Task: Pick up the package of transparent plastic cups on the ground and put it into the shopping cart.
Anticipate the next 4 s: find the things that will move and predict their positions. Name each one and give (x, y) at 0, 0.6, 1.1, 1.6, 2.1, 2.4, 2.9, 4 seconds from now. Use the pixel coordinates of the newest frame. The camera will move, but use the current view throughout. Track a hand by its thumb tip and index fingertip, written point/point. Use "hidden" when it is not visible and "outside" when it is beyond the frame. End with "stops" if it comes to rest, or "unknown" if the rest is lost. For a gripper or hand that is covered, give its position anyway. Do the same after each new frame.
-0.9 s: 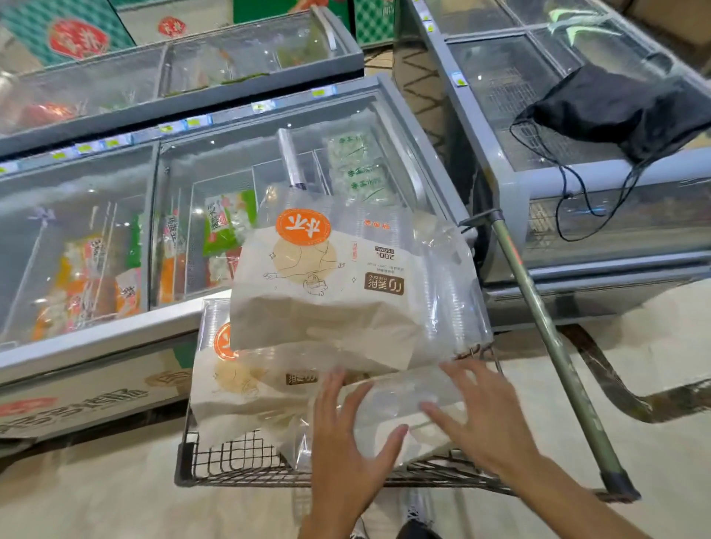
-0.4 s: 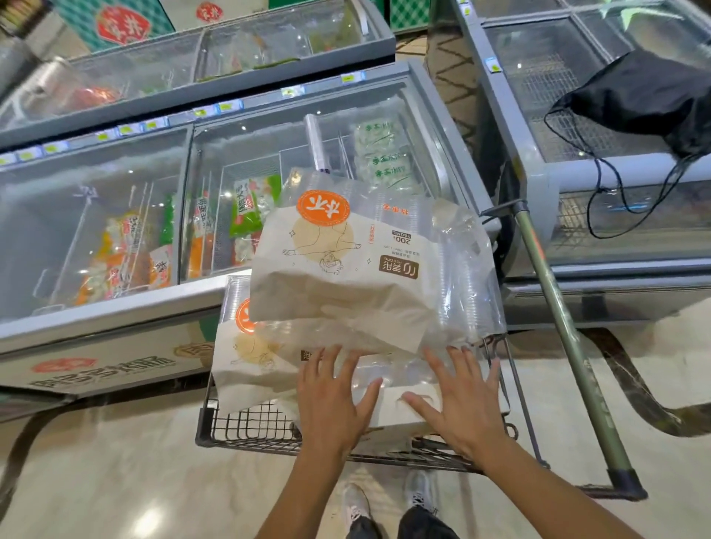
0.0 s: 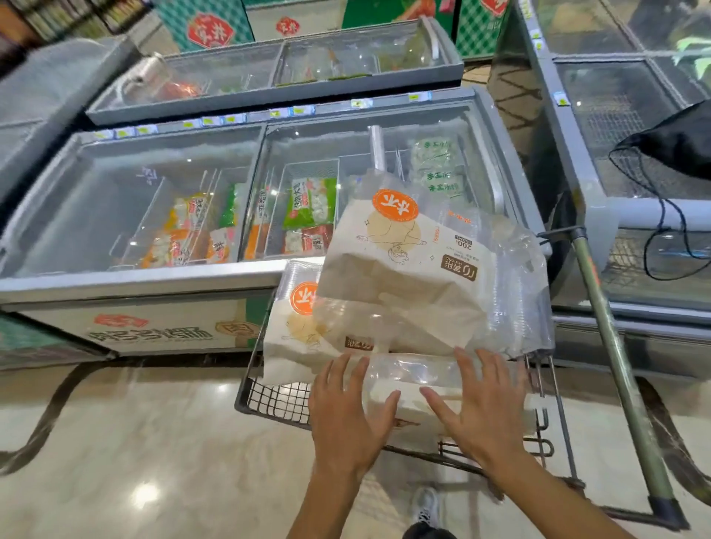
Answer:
left hand: (394, 392)/(367, 362) outside outside unknown
right hand: (427, 385)/(456, 360) (112, 511)/(167, 439) outside outside unknown

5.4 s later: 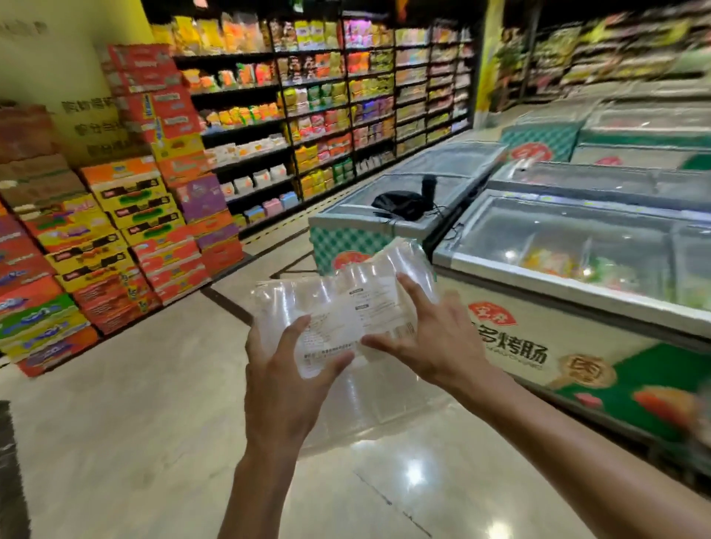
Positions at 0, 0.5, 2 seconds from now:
clear package of plastic cups with white label: (350, 345) (680, 343) outside
left hand: (353, 357)/(310, 312) (709, 347)/(654, 302) outside
right hand: (363, 336)/(401, 271) outside outside

